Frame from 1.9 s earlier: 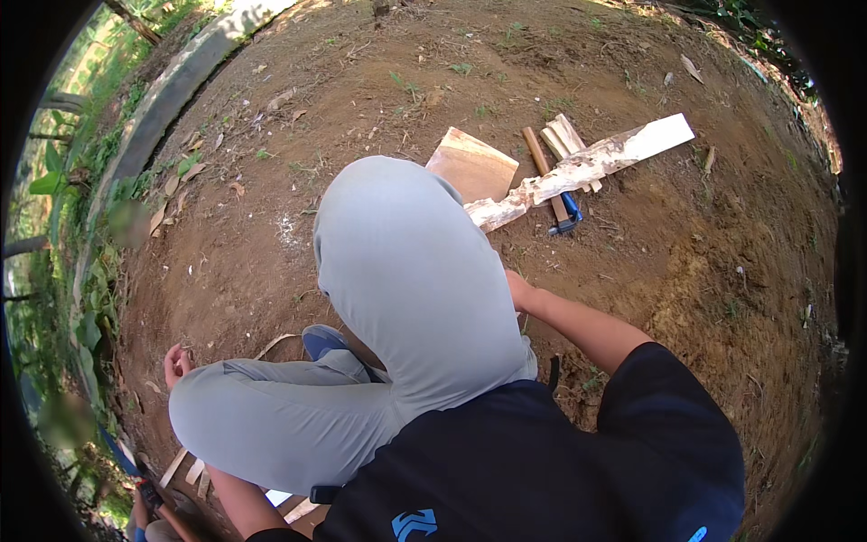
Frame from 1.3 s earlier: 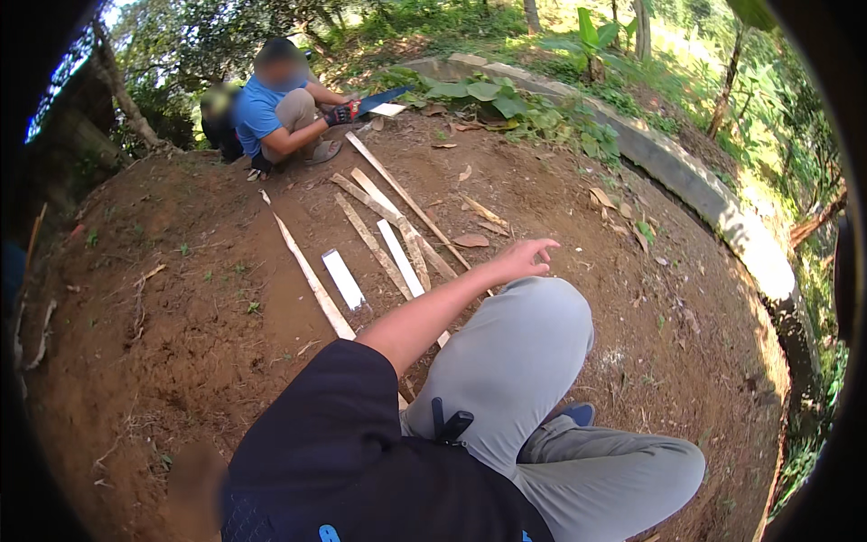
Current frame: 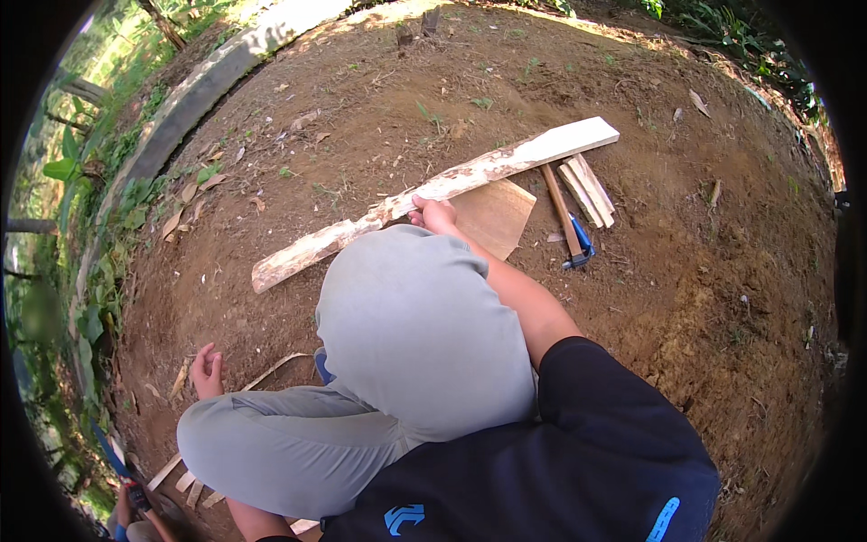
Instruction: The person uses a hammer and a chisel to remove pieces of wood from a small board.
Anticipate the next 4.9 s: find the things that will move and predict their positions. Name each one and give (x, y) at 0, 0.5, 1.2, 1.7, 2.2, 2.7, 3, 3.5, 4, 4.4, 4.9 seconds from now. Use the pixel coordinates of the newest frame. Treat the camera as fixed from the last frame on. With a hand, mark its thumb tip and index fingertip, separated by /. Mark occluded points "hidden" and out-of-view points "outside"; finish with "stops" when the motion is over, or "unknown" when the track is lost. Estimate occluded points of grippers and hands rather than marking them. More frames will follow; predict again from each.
long wooden plank with bark patches: (427, 194) (377, 224) stops
small square wooden board: (493, 217) (493, 217) (494, 232) (374, 189) (264, 265) (221, 305) (222, 316) (222, 314) (228, 317) (229, 331) (234, 322)
claw hammer with wooden handle: (564, 221) (564, 221) (564, 221) (564, 221) (564, 221) (561, 209) (561, 209) (574, 205) (463, 152) (311, 236) (280, 199)
chisel with blue handle: (577, 228) (577, 228) (577, 228) (577, 228) (577, 228) (560, 212) (551, 204) (565, 199) (455, 172) (370, 181) (251, 205)
left hand: (217, 357)/(211, 345) (233, 338)/(231, 327) (234, 328)/(232, 317) (243, 307)/(228, 284) (247, 297)/(244, 285) (205, 334)/(201, 326) (209, 348)/(204, 340) (213, 349)/(209, 340) (221, 337)/(212, 328) (230, 341)/(224, 338) (237, 334)/(225, 315)
right hand: (413, 198)/(420, 202) (434, 220)/(444, 215) (512, 228)/(519, 230) (429, 182)/(433, 167) (278, 251)/(265, 232) (560, 232)/(573, 215) (559, 227)/(569, 217) (565, 224)/(582, 214) (493, 196)/(491, 177) (346, 240)/(338, 229) (298, 213)/(295, 209)

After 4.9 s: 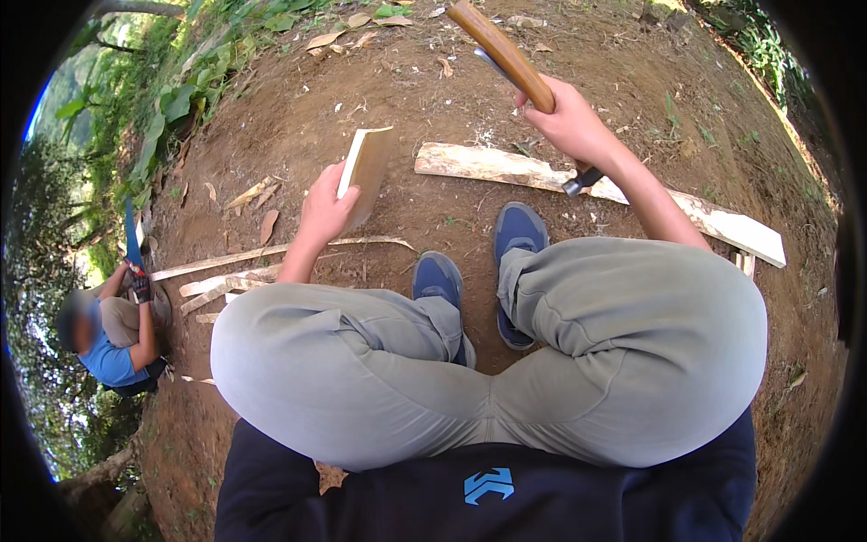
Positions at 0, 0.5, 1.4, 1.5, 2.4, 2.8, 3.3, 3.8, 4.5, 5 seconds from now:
small square wooden board: (364, 176) (349, 179) (362, 187) (361, 187) (352, 186) (333, 191) (323, 192) stops
claw hammer with wooden handle: (532, 87) (526, 143) (584, 88) (572, 96) (568, 198) (569, 87) (401, 117) (395, 160) (371, 139) (336, 112)
chisel with blue handle: (499, 68) (499, 137) (554, 56) (543, 70) (543, 185) (540, 81) (375, 115) (384, 171) (377, 206) (370, 241)
left hand: (353, 188)/(350, 159) (326, 177)/(321, 165) (345, 202)/(345, 182) (349, 202)/(347, 181) (343, 194)/(337, 182) (319, 197)/(312, 188) (308, 199)/(303, 194) stops
right hand: (526, 112)/(522, 104) (513, 168)/(510, 158) (560, 99)/(552, 91) (553, 114)/(545, 106) (568, 220)/(578, 205) (566, 102)/(571, 95) (398, 122)/(416, 115) (406, 182)/(415, 166) (418, 244)/(422, 240) (317, 79)/(346, 79)

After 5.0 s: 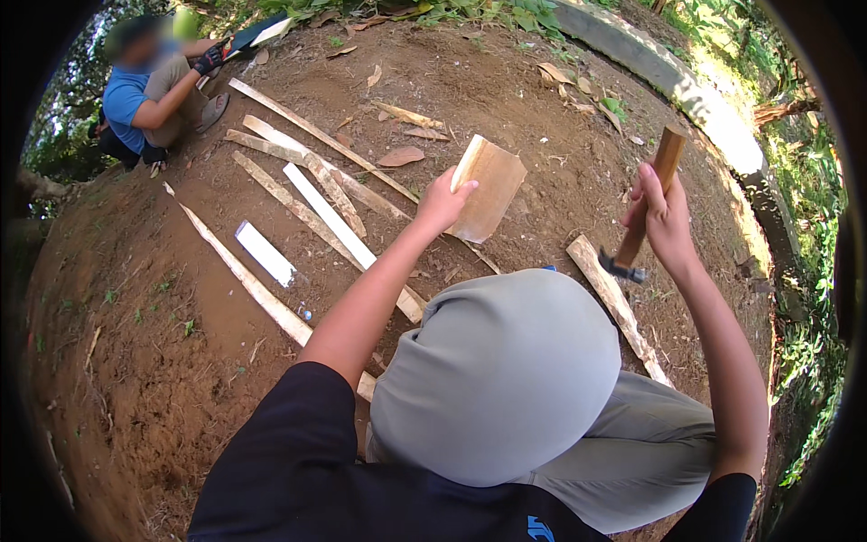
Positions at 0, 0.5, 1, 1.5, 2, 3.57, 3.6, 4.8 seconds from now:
small square wooden board: (485, 188) (478, 192) (474, 192) (467, 192) (390, 179) (506, 195) (507, 196) (519, 178)
claw hammer with wooden handle: (648, 203) (588, 206) (593, 220) (567, 217) (544, 234) (611, 192) (613, 190) (591, 181)
left hand: (474, 182)/(463, 172) (464, 183)/(456, 174) (462, 180)/(455, 171) (454, 181)/(448, 174) (369, 168)/(366, 167) (499, 195)/(493, 179) stops
right hand: (646, 163)/(639, 172) (602, 210)/(603, 203) (611, 233)/(610, 222) (555, 228)/(555, 241) (548, 248)/(554, 255) (611, 223)/(613, 235) (613, 220)/(615, 232) (579, 217)/(576, 228)

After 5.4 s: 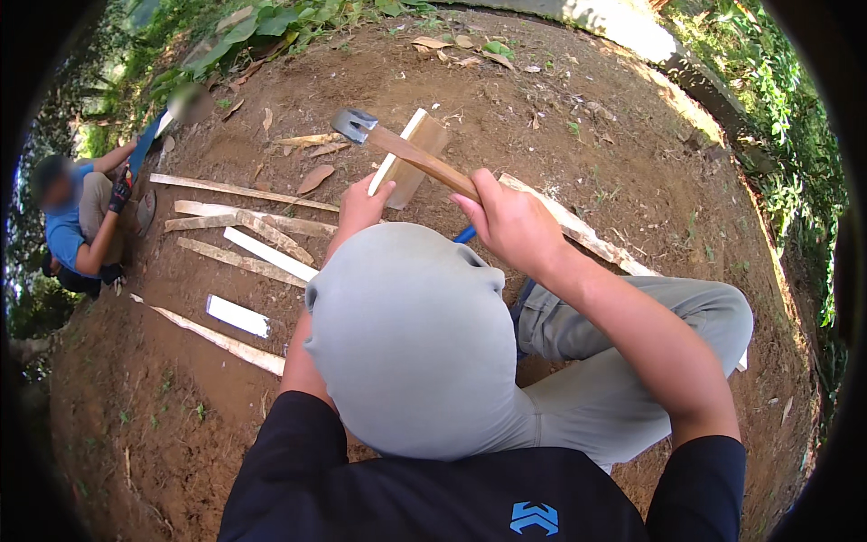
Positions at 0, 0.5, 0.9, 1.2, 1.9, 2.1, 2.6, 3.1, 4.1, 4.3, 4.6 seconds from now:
small square wooden board: (409, 156) (413, 157) (417, 158) (420, 157) (420, 160) (418, 161) (419, 159) (401, 151) (414, 210) (407, 202) (407, 202)
claw hammer with wooden handle: (423, 161) (428, 172) (435, 174) (436, 176) (493, 177) (484, 179) (496, 165) (721, 154) (655, 193) (621, 178) (581, 159)
chisel with blue handle: (463, 236) (463, 236) (463, 236) (463, 236) (463, 236) (463, 236) (460, 229) (640, 154) (596, 182) (557, 185) (517, 176)
left hand: (392, 187)/(386, 179) (384, 184)/(380, 180) (385, 182)/(380, 180) (388, 182)/(384, 180) (389, 184)/(384, 181) (384, 182)/(378, 181) (381, 183)/(376, 172) (377, 161)/(370, 151) (367, 222)/(361, 204) (359, 237)/(356, 221) (354, 274)/(352, 260)
right hand: (458, 199)/(480, 193) (458, 208)/(477, 202) (457, 204)/(475, 201) (459, 206)/(476, 204) (474, 224)/(497, 214) (465, 220)/(490, 216) (454, 203)/(484, 202) (671, 154)/(690, 162) (633, 196)/(638, 201) (596, 191)/(609, 191) (552, 177)/(565, 172)

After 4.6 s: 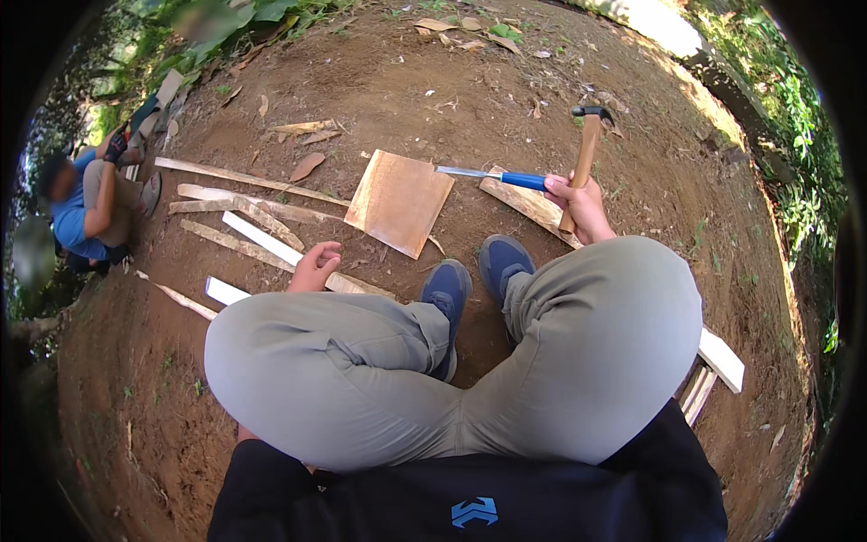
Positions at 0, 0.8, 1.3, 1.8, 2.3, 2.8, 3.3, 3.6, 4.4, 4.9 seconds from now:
claw hammer with wooden handle: (584, 163) (595, 163) (601, 96) (568, 147) (555, 166) (558, 167) (556, 164) (557, 171) (490, 85) (406, 90)
chisel with blue handle: (507, 178) (523, 172) (528, 92) (499, 149) (488, 186) (488, 188) (486, 185) (488, 192) (456, 138) (369, 123)
left hand: (345, 260)/(345, 245) (339, 279)/(342, 264) (325, 196)/(327, 185) (367, 222)/(370, 209) (375, 231)/(358, 214) (386, 242)/(365, 231) (360, 251)/(353, 238) (349, 231)/(348, 220) (446, 167)/(438, 126) (390, 131)/(375, 112)
right hand: (550, 180)/(566, 175) (566, 168)/(578, 168) (574, 107)/(587, 112) (541, 162)/(555, 164) (526, 196)/(545, 188) (527, 196)/(547, 192) (525, 192)/(545, 189) (524, 200)/(543, 193) (459, 120)/(473, 126) (357, 119)/(381, 129)

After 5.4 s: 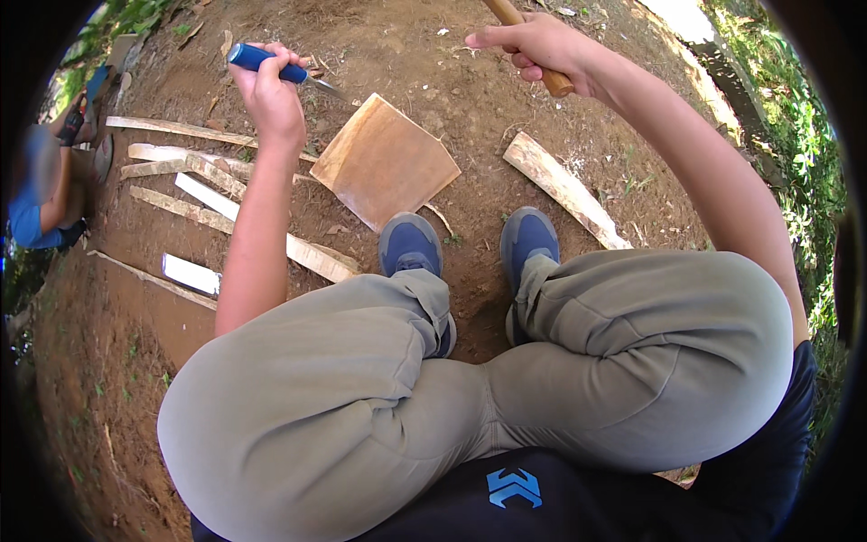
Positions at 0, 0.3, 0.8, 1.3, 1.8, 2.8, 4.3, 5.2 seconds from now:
claw hammer with wooden handle: (512, 19) (503, 21) (501, 14) (498, 2) outside (302, 9) (270, 8) (277, 12)
chisel with blue handle: (291, 72) (338, 67) (347, 68) (351, 68) (360, 64) (357, 63) (359, 62) (365, 63)
left hand: (281, 51)/(264, 45) (318, 28)/(312, 29) (325, 23)/(326, 29) (325, 22)/(321, 31) (350, 19)/(339, 28) (346, 19)/(336, 26) (348, 23)/(339, 31) (353, 24)/(346, 32)
right hand: (474, 49)/(497, 50) (475, 54)/(501, 58) (485, 26)/(506, 42) (486, 13)/(508, 33) outside outside outside outside

